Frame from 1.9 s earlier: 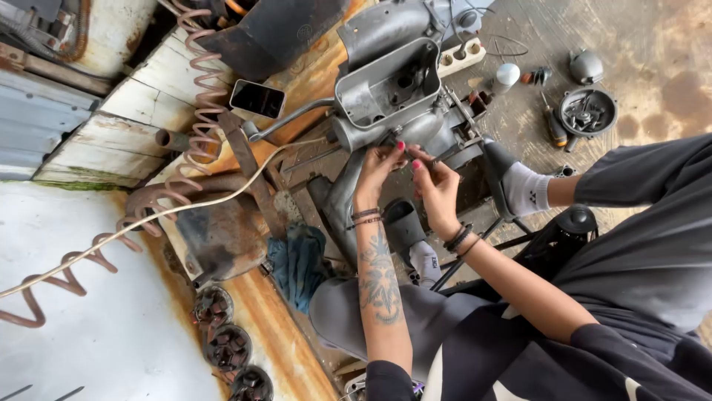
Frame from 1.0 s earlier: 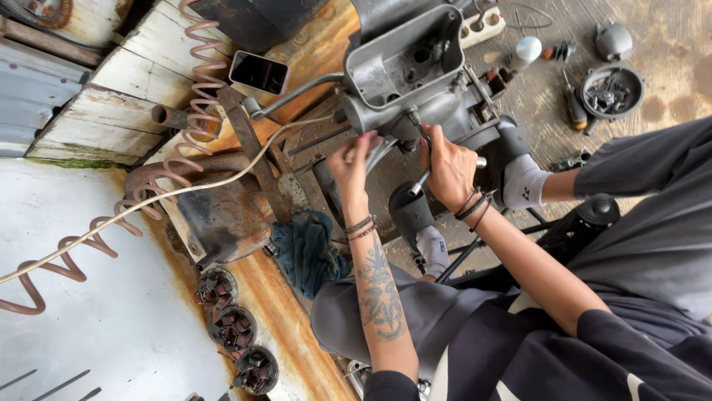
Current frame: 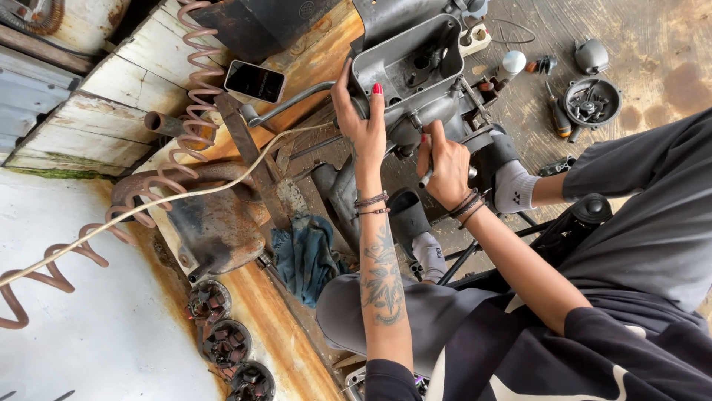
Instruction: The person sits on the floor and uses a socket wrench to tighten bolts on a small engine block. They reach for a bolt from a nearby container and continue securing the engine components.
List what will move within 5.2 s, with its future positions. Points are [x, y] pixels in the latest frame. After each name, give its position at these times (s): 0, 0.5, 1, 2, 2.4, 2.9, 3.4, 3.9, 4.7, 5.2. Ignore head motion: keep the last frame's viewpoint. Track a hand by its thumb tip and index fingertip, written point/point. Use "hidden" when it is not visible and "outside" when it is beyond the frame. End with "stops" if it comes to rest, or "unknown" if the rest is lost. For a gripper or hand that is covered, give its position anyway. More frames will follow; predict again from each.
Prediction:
left hand: [374, 88]/[350, 64] [373, 90]/[351, 64] [449, 140]/[460, 180] [461, 129]/[470, 165] [495, 122]/[479, 156] [434, 143]/[434, 152] [393, 136]/[396, 142] [439, 146]/[464, 174] [455, 150]/[468, 176] [466, 138]/[484, 168]
right hand: [426, 143]/[426, 136] [427, 138]/[428, 137] [431, 146]/[436, 133] [438, 163]/[452, 163] [438, 170]/[446, 162] [432, 165]/[439, 130] [429, 148]/[431, 137] [429, 162]/[433, 136] [443, 185]/[450, 175] [432, 157]/[446, 159]

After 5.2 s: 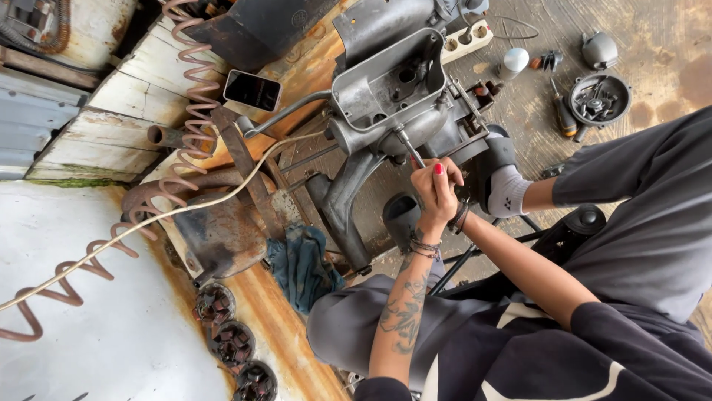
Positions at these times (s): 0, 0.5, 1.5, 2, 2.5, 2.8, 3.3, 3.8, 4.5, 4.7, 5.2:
Y-shaped socket wrench: [419, 160] [416, 158] [423, 155] [417, 163] [422, 164] [420, 162] [423, 159] [412, 154] [410, 151] [404, 176] [423, 176]
left hand: [438, 163]/[459, 190] [461, 155]/[460, 184] [368, 175]/[380, 166] [419, 164]/[423, 154] [419, 171]/[443, 174] [421, 169]/[445, 175] [424, 166]/[446, 177] [419, 166]/[439, 183] [416, 167]/[439, 178] [407, 174]/[443, 177] [441, 173]/[451, 192]
right hand: [415, 174]/[429, 174] [420, 180]/[429, 186] [409, 160]/[409, 171] [403, 194]/[412, 160] [406, 209]/[422, 210] [425, 191]/[429, 192] [431, 183]/[434, 198] [426, 171]/[430, 183] [426, 175]/[430, 184] [434, 208]/[430, 210] outside

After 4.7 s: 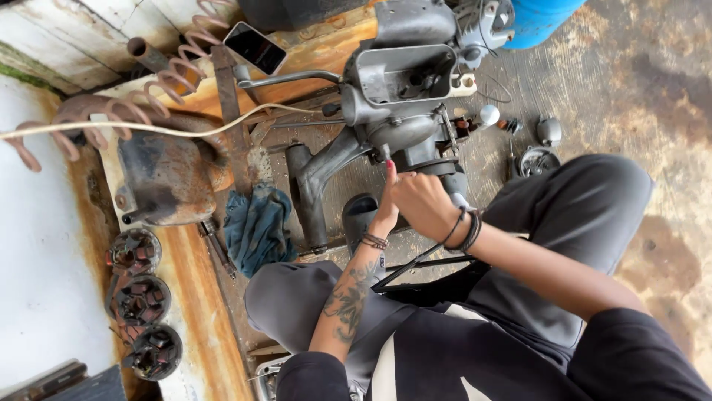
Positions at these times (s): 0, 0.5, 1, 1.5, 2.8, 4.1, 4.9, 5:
Y-shaped socket wrench: [389, 163] [411, 163] [438, 164] [458, 160] [449, 162] [450, 193] [413, 194] [411, 195]
long steel bolt: hidden hidden hidden hidden hidden [688, 153] [456, 130] [453, 129]
left hand: [391, 165]/[419, 178] [427, 166]/[430, 184] [454, 172]/[451, 183] [473, 169]/[468, 179] [465, 172]/[463, 186] [471, 187]/[474, 203] [429, 183]/[438, 194] [428, 185]/[437, 195]
right hand: [411, 195]/[407, 196] [684, 155]/[673, 151] [570, 182]/[568, 180] [559, 179]/[558, 173] [538, 161]/[542, 160] [684, 170]/[691, 161] [456, 136]/[462, 131] [452, 136]/[459, 131]

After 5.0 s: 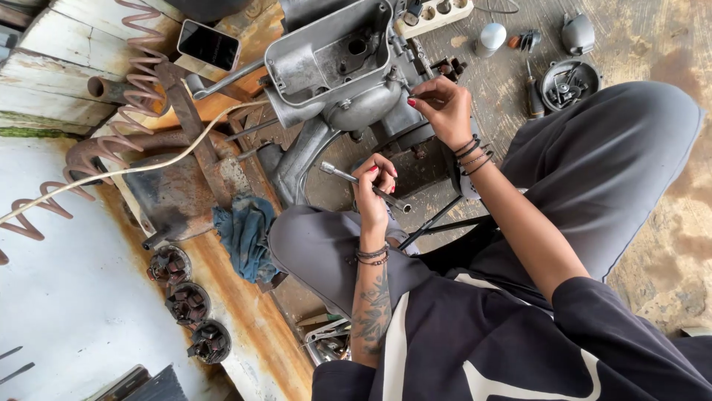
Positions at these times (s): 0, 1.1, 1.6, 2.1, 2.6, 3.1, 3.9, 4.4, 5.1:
Y-shaped socket wrench: [365, 185] [365, 180] [364, 181] [367, 179] [368, 178] [367, 179] [370, 176] [429, 138] [424, 133]
left hand: [380, 170]/[395, 177] [378, 167]/[394, 176] [379, 168]/[395, 175] [383, 166]/[397, 172] [383, 166]/[399, 172] [383, 166]/[397, 172] [386, 163]/[400, 169] [426, 129]/[441, 133] [421, 118]/[436, 127]
right hand: [408, 99]/[415, 91] [400, 94]/[407, 87] [403, 89]/[404, 89] [403, 89]/[409, 89] [402, 91]/[405, 94] [403, 88]/[409, 91] [418, 89]/[408, 99] [448, 160]/[445, 140] [454, 157]/[457, 139]

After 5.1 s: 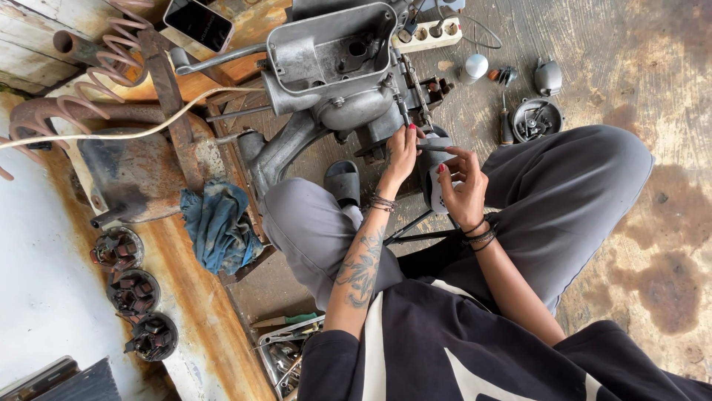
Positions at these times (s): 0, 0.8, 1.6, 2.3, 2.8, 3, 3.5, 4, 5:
Y-shaped socket wrench: [415, 140] [410, 139] [413, 136] [414, 140] [412, 138] [413, 136] [416, 124] [419, 129] [416, 134]
left hand: [413, 126]/[425, 137] [409, 124]/[421, 137] [410, 122]/[419, 135] [410, 125]/[420, 138] [411, 122]/[421, 136] [411, 119]/[424, 132] [419, 113]/[430, 132] [417, 112]/[423, 118] [414, 120]/[412, 126]
right hand: [443, 165]/[448, 149] [442, 162]/[445, 149] [407, 94]/[407, 96] [401, 97]/[404, 99] [404, 82]/[405, 92] [435, 95]/[433, 91] [412, 159]/[427, 130] [426, 134]/[421, 126] [419, 139]/[420, 137]

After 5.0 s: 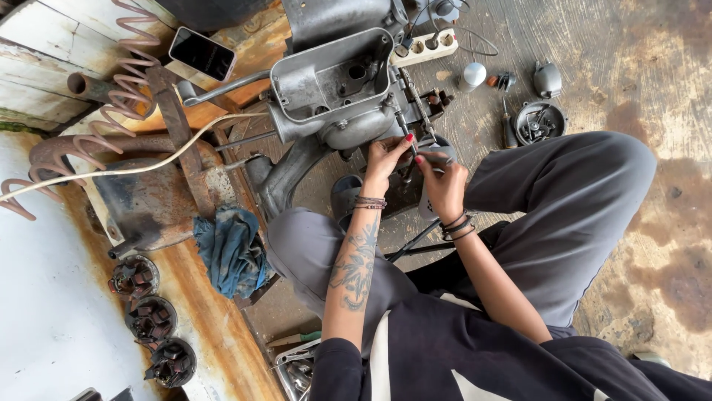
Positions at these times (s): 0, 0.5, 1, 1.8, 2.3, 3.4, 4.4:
left hand: [412, 136]/[411, 141] [417, 135]/[418, 134] [419, 133]/[423, 132] [415, 136]/[418, 132] [420, 134]/[417, 139] [414, 134]/[411, 138] [413, 136]/[417, 131]
right hand: [418, 156]/[418, 153] [427, 166]/[414, 178] [416, 153]/[406, 163] [417, 157]/[414, 164] [409, 175]/[424, 154] [420, 149]/[414, 171] [414, 160]/[408, 168]

